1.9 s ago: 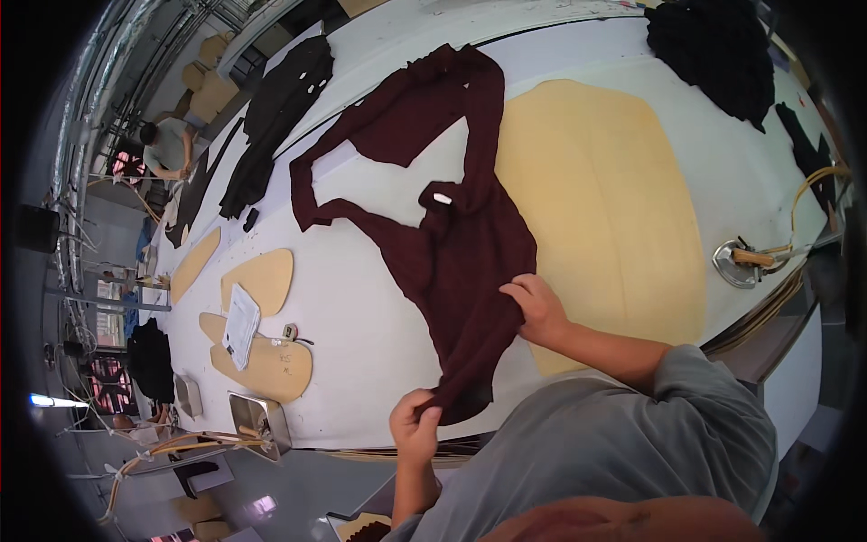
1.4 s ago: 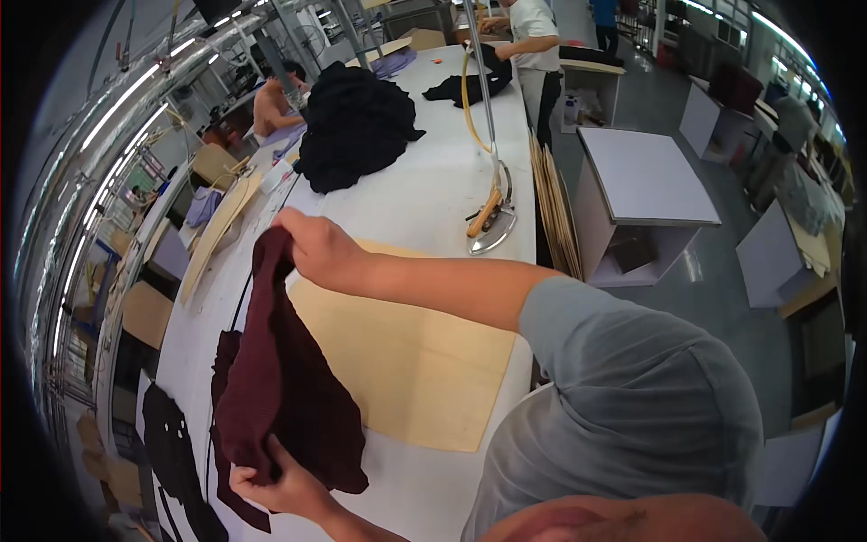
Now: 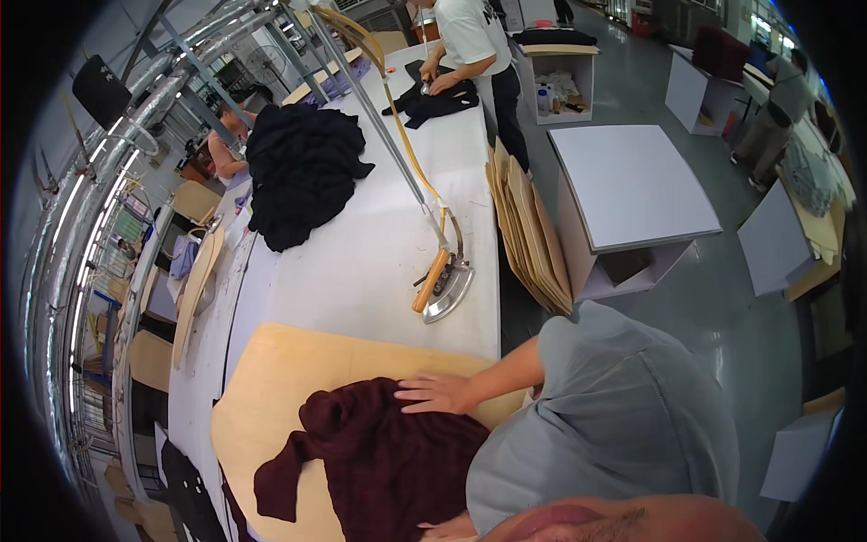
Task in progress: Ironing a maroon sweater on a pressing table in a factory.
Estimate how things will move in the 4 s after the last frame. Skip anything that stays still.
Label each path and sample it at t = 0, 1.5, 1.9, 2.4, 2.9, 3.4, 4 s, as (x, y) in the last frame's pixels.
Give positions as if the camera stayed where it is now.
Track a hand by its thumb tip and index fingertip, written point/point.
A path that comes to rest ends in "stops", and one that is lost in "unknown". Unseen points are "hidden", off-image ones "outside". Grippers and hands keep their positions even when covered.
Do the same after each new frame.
maroon cable-knit sweater: (390, 454) (271, 433) (324, 453) (307, 465) (316, 466) (303, 459) (309, 462)
large torso-shaped wooden board: (345, 393) (378, 443) (330, 456) (308, 463) (317, 463) (304, 457) (310, 459)
left hand: (371, 509)/(359, 514) (351, 528)/(328, 520) (460, 513)/(448, 503) (199, 538)/outside (154, 510)/(168, 508) outside (155, 503)/(151, 491)
right hand: (431, 410)/(407, 406) (347, 369)/(324, 374) (442, 394)/(432, 387) (167, 382)/(167, 355) (139, 427)/(157, 410) (186, 299)/(193, 293) (146, 410)/(151, 395)

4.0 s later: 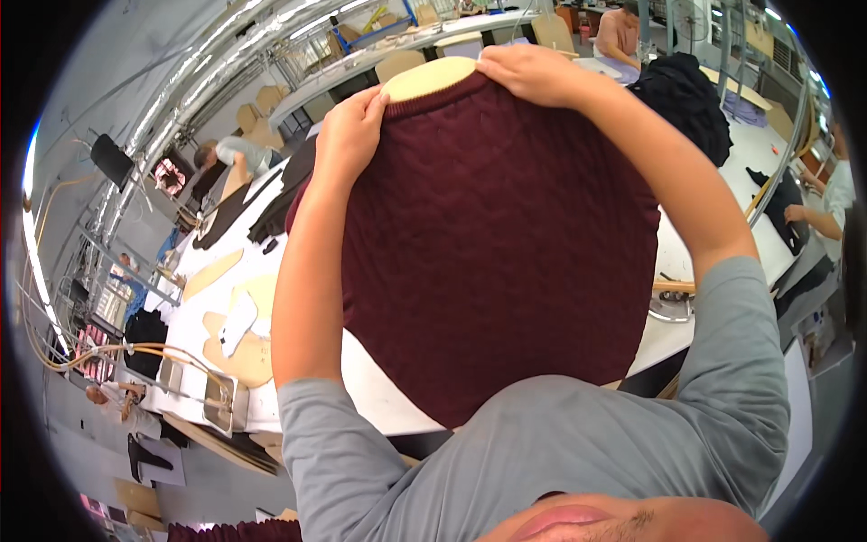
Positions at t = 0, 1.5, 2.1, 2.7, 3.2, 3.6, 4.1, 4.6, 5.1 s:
maroon cable-knit sweater: (488, 244) (484, 241) (484, 245) (498, 269) (503, 287) (521, 334) (525, 349) (524, 344) (517, 342)
large torso-shaped wooden board: (488, 244) (485, 241) (483, 246) (496, 270) (503, 293) (523, 345) (529, 359) (527, 354) (520, 353)
left hand: (381, 104)/(383, 99) (298, 191)/(312, 195) (369, 280)/(365, 273) (377, 321)/(381, 322) (418, 374)/(425, 383) (446, 430)/(461, 430) (446, 434)/(458, 429) (447, 440)/(460, 434) (435, 436)/(449, 433)
right hand: (487, 72)/(493, 74) (609, 90)/(601, 78) (619, 218)/(616, 193) (627, 245)/(624, 249) (638, 317)/(635, 325) (637, 367)/(629, 372) (642, 373)/(638, 378) (638, 374)/(625, 382) (631, 379)/(618, 391)

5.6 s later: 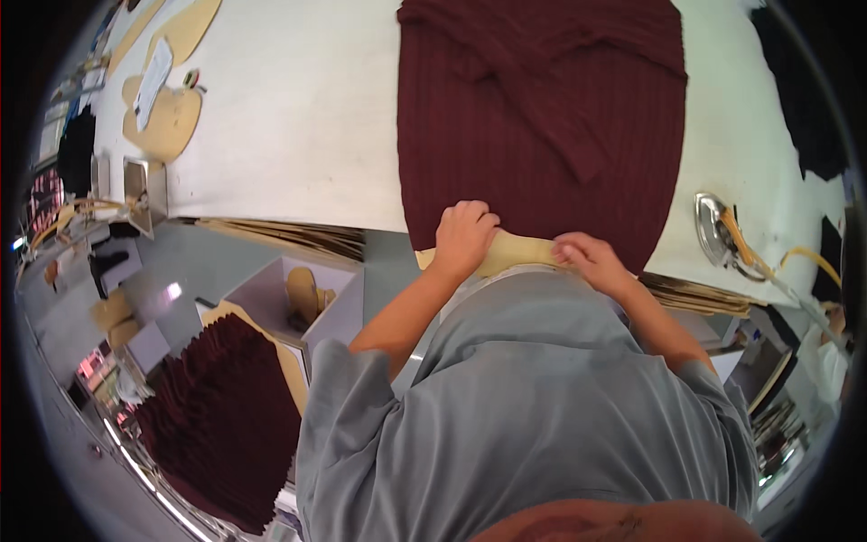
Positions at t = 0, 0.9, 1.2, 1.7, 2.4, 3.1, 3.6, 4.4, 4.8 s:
maroon cable-knit sweater: (539, 108) (534, 111) (546, 102) (554, 106) (547, 75) (533, 87) stops
steam iron with wooden handle: (722, 233) (722, 233) (722, 233) (722, 233) (722, 233) (720, 206) outside outside outside
left hand: (494, 230)/(492, 220) (516, 230)/(510, 234) (502, 241)/(500, 237) (507, 240)/(505, 232) (179, 57)/(179, 49) outside (602, 127)/(608, 88) outside (620, 109)/(628, 76)
right hand: (572, 249)/(565, 243) (489, 248)/(484, 255) (466, 251)/(463, 253) (517, 273)/(513, 272) (775, 120)/(780, 109) (734, 212)/(743, 193) outside outside outside

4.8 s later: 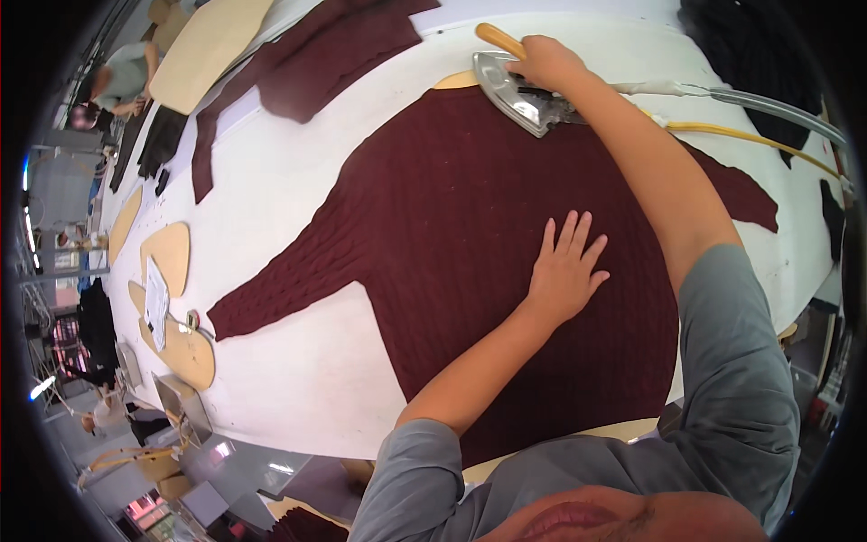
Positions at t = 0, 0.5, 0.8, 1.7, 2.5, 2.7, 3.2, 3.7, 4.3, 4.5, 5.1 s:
steam iron with wooden handle: (513, 87) (381, 150) (488, 91) (421, 278) (676, 261) (522, 305) (597, 337) (589, 368) (598, 406) (665, 364) (566, 441)
left hand: (601, 276)/(599, 234) (445, 338)/(435, 320) (334, 346)/(335, 350) (446, 358)/(439, 355) (556, 451)/(578, 422) (557, 447)/(579, 425) (549, 447)/(571, 432) (553, 445)/(576, 432) (588, 446)/(590, 427) (634, 421)/(634, 398) (514, 455)/(495, 446)
right hand: (510, 65)/(528, 64) (375, 133)/(387, 124) (480, 72)/(494, 68) (427, 243)/(439, 224) (670, 234)/(681, 236) (534, 289)/(541, 271) (589, 307)/(594, 299) (587, 339)/(597, 326) (587, 386)/(597, 362) (635, 361)/(645, 339) (553, 418)/(567, 401)

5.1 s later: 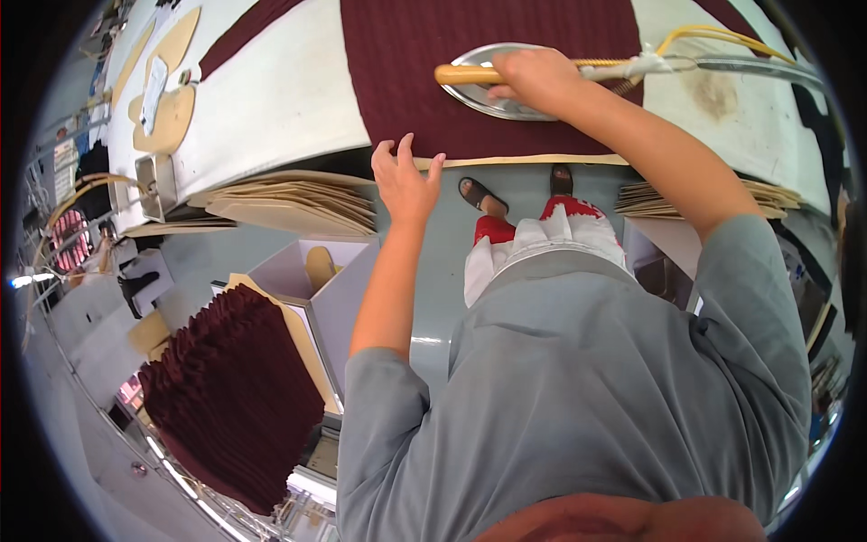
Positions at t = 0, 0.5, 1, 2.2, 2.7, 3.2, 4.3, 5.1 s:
maroon cable-knit sweater: (474, 41) (474, 41) (474, 41) (474, 41) (474, 41) outside outside (501, 55)
large torso-shaped wooden board: (474, 47) (474, 47) (474, 47) (474, 47) (474, 47) (489, 2) (523, 2) (503, 87)
steam iron with wooden handle: (501, 81) (449, 129) (627, 71) (525, 136) (680, 115) (729, 111) stops
left hand: (457, 169)/(435, 143) (385, 222)/(375, 213) (587, 185)/(588, 149) (446, 327)/(460, 330) (367, 194)/(375, 191) (371, 132)/(388, 132) (335, 95)/(365, 92) (384, 138)/(392, 146)
right hand: (497, 94)/(513, 77) (472, 154)/(468, 141) (624, 72)/(633, 55) (543, 146)/(546, 139) (700, 139)/(694, 99) (487, 165)/(469, 111) (638, 186)/(631, 160) (646, 143)/(639, 148)

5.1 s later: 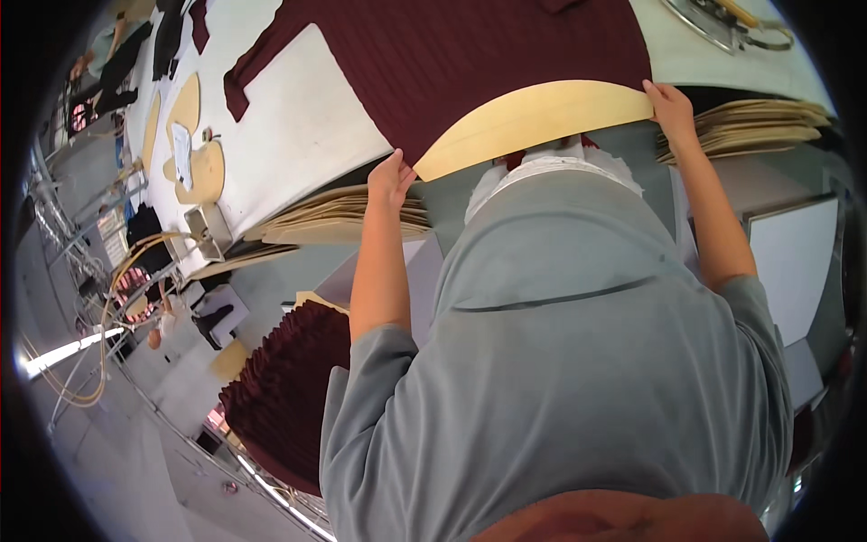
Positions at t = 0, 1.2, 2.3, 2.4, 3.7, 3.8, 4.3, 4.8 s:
maroon cable-knit sweater: (474, 41) outside stops
large torso-shaped wooden board: (494, 68) (452, 3) stops
steam iron with wooden handle: (711, 19) hidden outside outside outside outside outside outside

